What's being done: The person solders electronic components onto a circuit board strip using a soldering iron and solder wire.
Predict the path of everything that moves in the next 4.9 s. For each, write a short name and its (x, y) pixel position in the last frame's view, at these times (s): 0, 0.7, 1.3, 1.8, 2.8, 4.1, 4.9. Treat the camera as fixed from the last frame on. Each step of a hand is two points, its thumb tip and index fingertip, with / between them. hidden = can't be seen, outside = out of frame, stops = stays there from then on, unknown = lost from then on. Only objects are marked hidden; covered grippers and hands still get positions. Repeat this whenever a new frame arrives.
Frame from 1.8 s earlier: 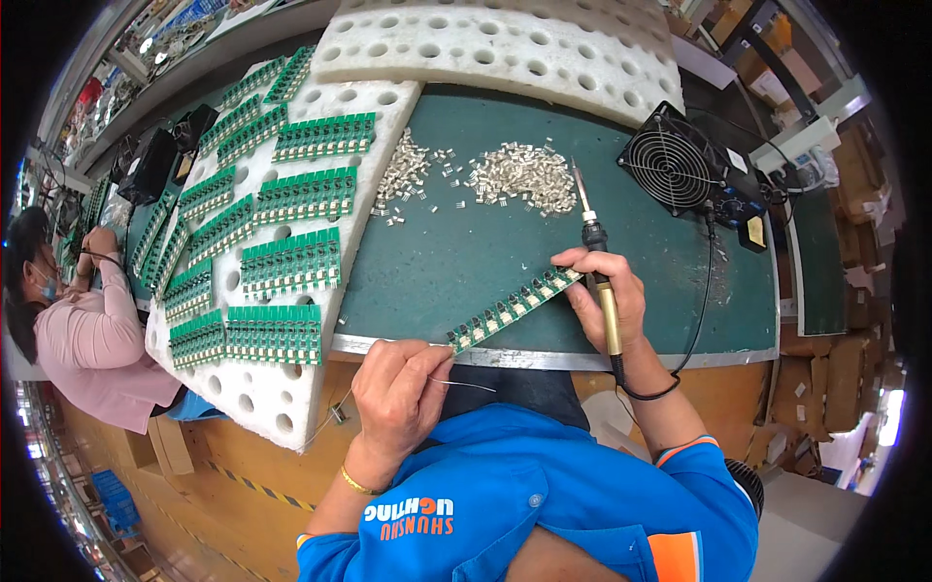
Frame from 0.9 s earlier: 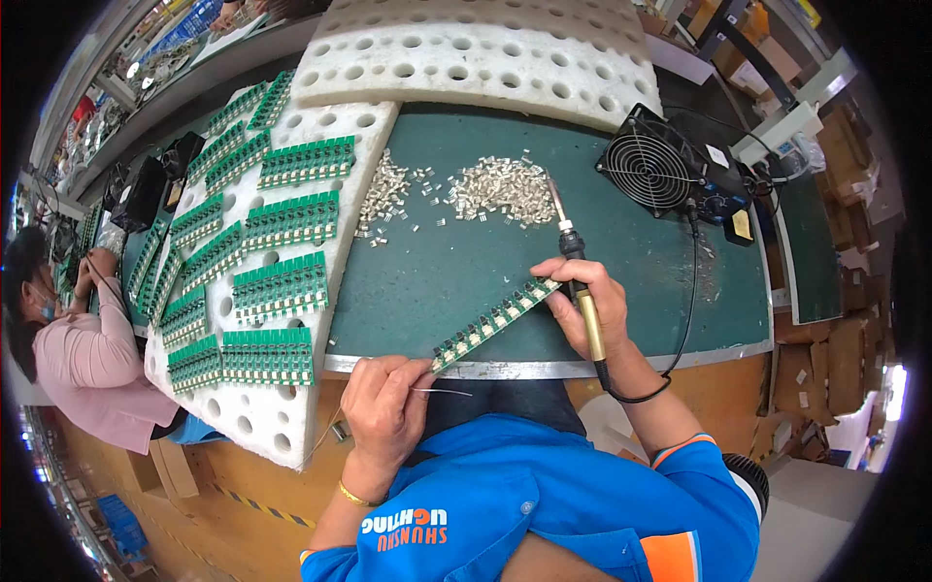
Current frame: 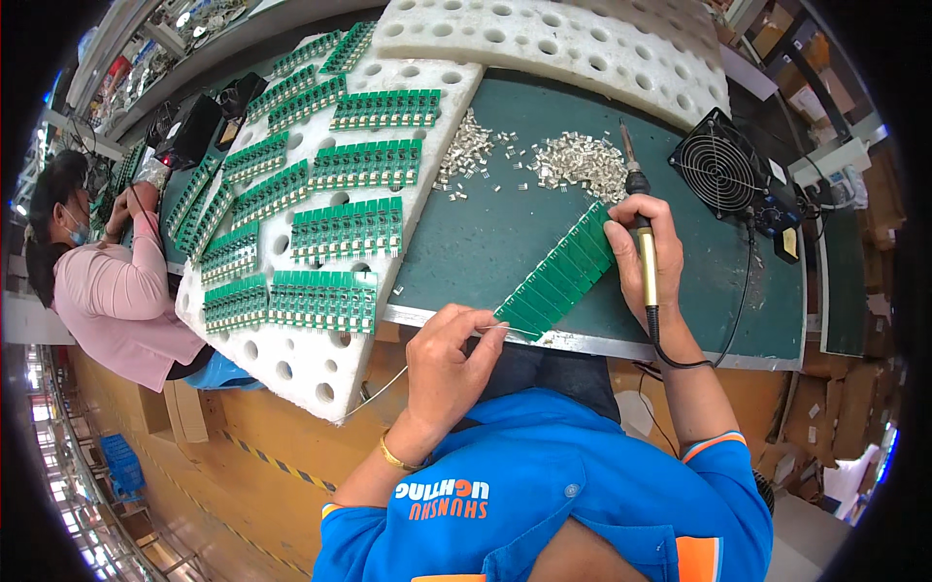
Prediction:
green circuit board strip: (558, 276) (556, 270) (549, 268) (548, 266) (549, 259) (549, 249) (549, 249)
gold-handled soldering iron: (644, 233) (591, 205) (575, 206) (568, 197) (574, 197) (628, 237) (605, 252)
thin solder wire: (491, 326) (494, 323) (499, 325) (501, 322) (516, 316) (482, 220) (484, 221)
left hand: (497, 328)/(494, 318) (501, 344)/(493, 311) (514, 337)/(504, 302) (515, 335)/(505, 299) (527, 328)/(517, 289) (481, 225)/(476, 227) (477, 227)/(474, 227)
right hand: (607, 222)/(622, 207) (569, 205)/(570, 186) (555, 206)/(553, 191) (551, 204)/(548, 186) (557, 199)/(552, 181) (640, 257)/(616, 225) (576, 260)/(586, 240)

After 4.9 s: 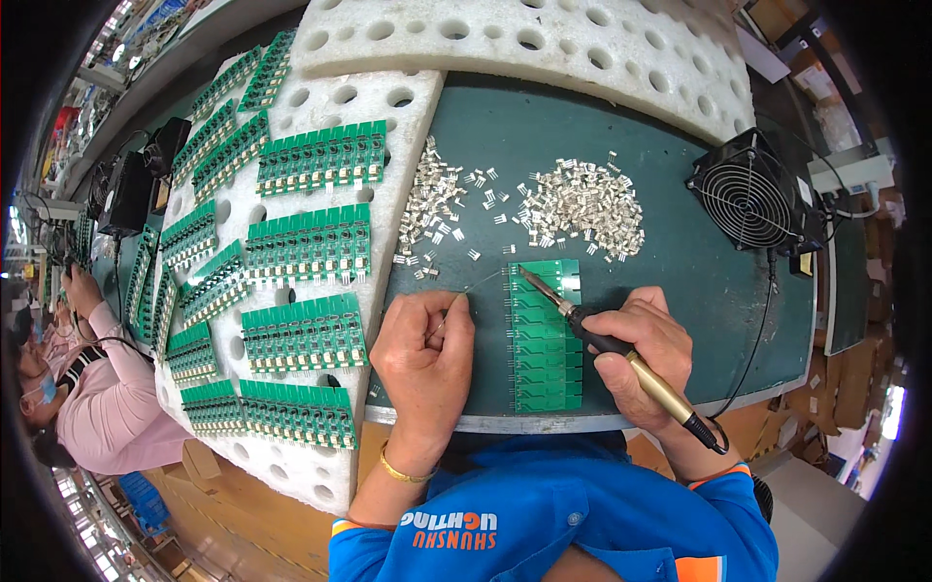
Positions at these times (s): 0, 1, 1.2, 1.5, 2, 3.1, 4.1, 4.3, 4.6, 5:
gold-handled soldering iron: (615, 351) (609, 346) (608, 347) (605, 346) (601, 347) (590, 363) (596, 372) stops
thin solder wire: (463, 292) (469, 300) (474, 298) (475, 299) (479, 299) (479, 305) (480, 309) stops
left hand: (454, 301)/(452, 303) (464, 308)/(464, 309) (467, 308)/(466, 309) (467, 307)/(467, 308) (471, 308)/(471, 306) (473, 312)/(473, 311) (472, 318)/(472, 319) stops
right hand: (580, 370)/(592, 326) (576, 367)/(584, 326) (576, 368)/(585, 326) (575, 371)/(585, 325) (572, 379)/(584, 328) (554, 406)/(575, 345) (563, 408)/(581, 354) (562, 409)/(579, 354) (560, 406)/(578, 353) (558, 402)/(576, 353)

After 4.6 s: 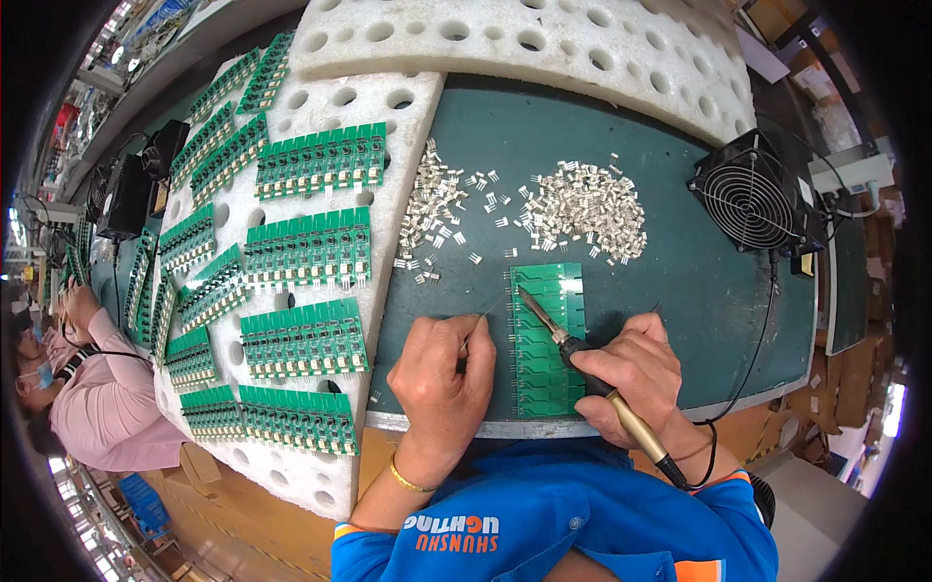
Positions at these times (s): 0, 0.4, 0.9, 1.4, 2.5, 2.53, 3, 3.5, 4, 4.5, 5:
gold-handled soldering iron: (596, 377) (596, 376) (596, 376) (593, 381) (598, 395) (598, 395) (594, 394) (593, 392) (592, 394) (592, 404) (590, 406)
thin solder wire: (484, 314) (487, 317) (490, 315) (491, 320) (492, 324) (492, 325) (496, 325) (498, 322) stops
left hand: (476, 324)/(477, 326) (478, 324)/(478, 327) (481, 322)/(482, 325) (483, 329)/(484, 331) (485, 331)/(483, 336) (485, 331)/(483, 336) (487, 332)/(486, 339) (490, 331)/(490, 334) stops
right hand: (563, 411)/(581, 357) (561, 407)/(579, 358) (561, 405)/(578, 357) (558, 415)/(577, 363) (561, 428)/(583, 376) (560, 428)/(582, 377) (557, 422)/(577, 376) (558, 420)/(577, 374) (557, 421)/(576, 378) (554, 429)/(574, 381) (552, 432)/(573, 385)

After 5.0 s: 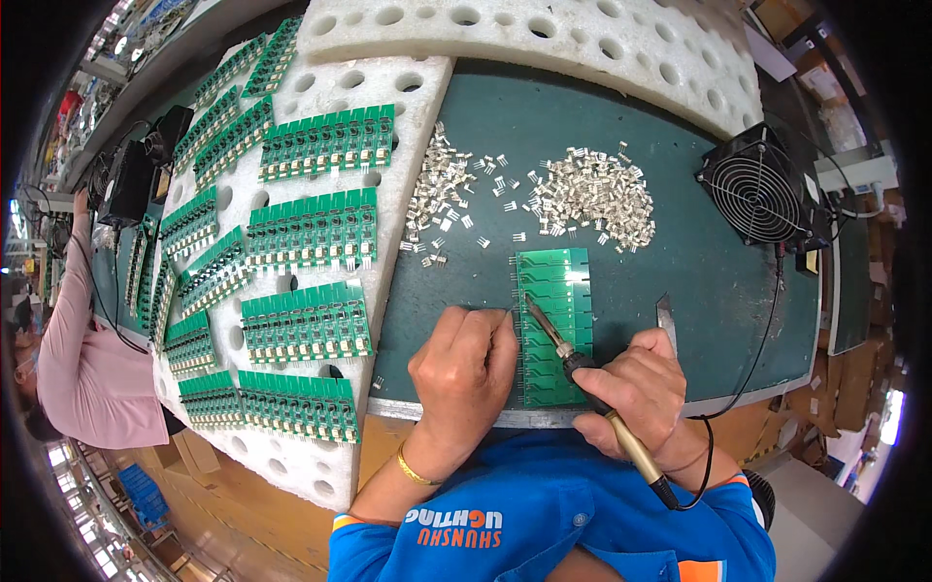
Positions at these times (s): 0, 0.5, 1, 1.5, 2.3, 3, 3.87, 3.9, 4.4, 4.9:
gold-handled soldering iron: (597, 394) (598, 397) (625, 388) (615, 398) (611, 395) (607, 393) (604, 395) (604, 395) (601, 404) (601, 406)
thin solder wire: (510, 311) (511, 311) (492, 324) (495, 323) (504, 318) (509, 318) stops
left hand: (500, 318)/(501, 322) (500, 318)/(501, 322) (488, 332)/(482, 338) (491, 326)/(482, 336) (498, 324)/(491, 333) (504, 326)/(497, 336) stops
right hand: (558, 421)/(580, 373) (562, 424)/(582, 376) (593, 434)/(610, 377) (597, 423)/(602, 381) unknown

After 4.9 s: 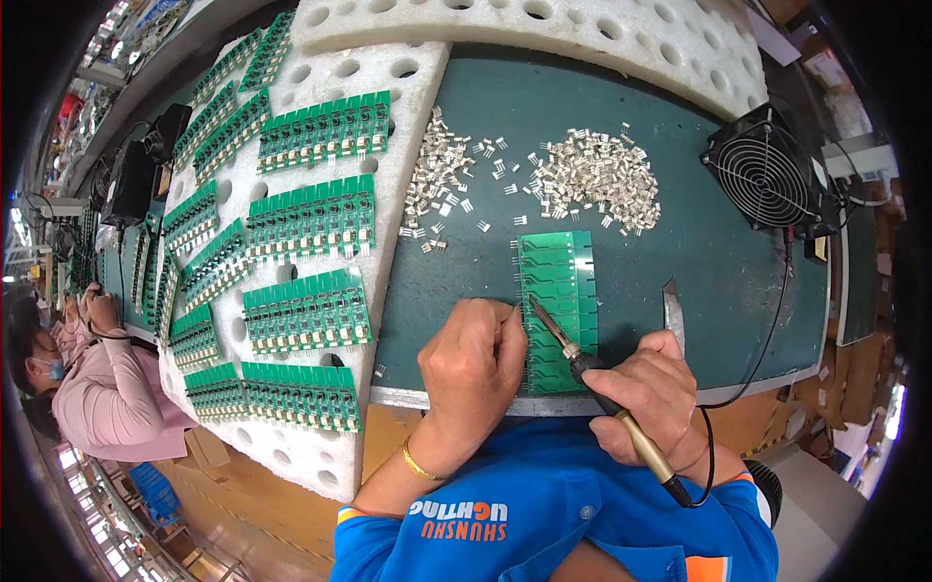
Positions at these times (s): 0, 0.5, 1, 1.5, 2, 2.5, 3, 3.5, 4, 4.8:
gold-handled soldering iron: (606, 394) (618, 400) (632, 396) (620, 402) (614, 399) (613, 398) (614, 397) (612, 398) (611, 399) (599, 413)
thin solder wire: (517, 306) (500, 314) (491, 329) (509, 328) (511, 327) (514, 325) (517, 328) stops
left hand: (512, 310)/(505, 322) (500, 316)/(486, 327) (487, 336)/(483, 344) (499, 336)/(499, 338) (500, 336)/(501, 339) (502, 335)/(503, 337) (508, 339)/(512, 337) stops
right hand: (576, 425)/(590, 376) (591, 430)/(602, 382) (611, 429)/(623, 381) (593, 425)/(606, 387) (589, 423)/(602, 382) (588, 421)/(600, 379) (580, 425)/(600, 379) unknown

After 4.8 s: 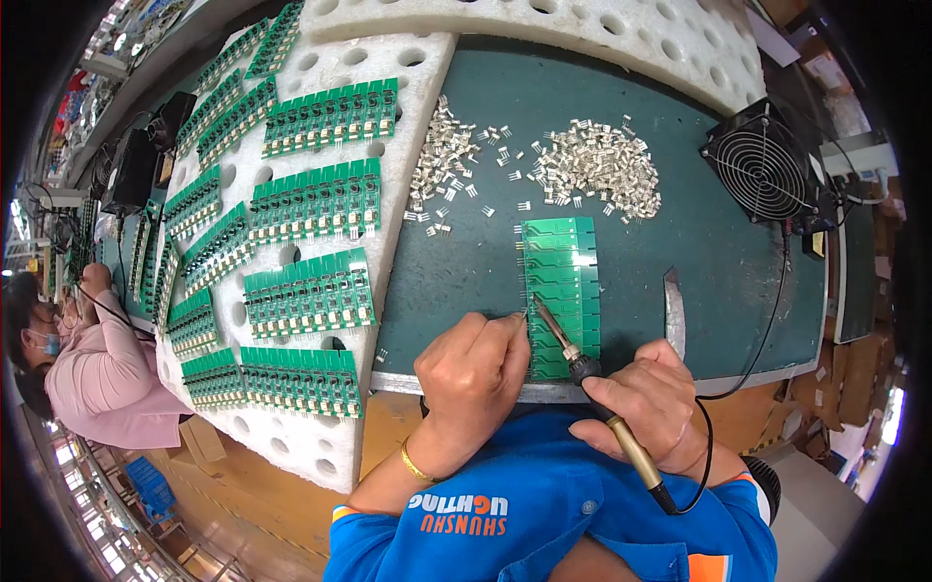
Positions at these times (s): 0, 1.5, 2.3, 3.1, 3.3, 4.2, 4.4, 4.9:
thin solder wire: (524, 313) (494, 328) (520, 327) stops
left hand: (514, 324)/(516, 325) (485, 334)/(485, 341) (513, 333)/(508, 344) (513, 333)/(512, 347) (516, 332)/(514, 346) stops
right hand: (562, 428)/(589, 381) (585, 429)/(608, 389) (580, 426)/(603, 389) (581, 414)/(598, 387) (583, 411)/(597, 386) (584, 414)/(601, 388) (582, 421)/(599, 390) (571, 432)/(594, 395)

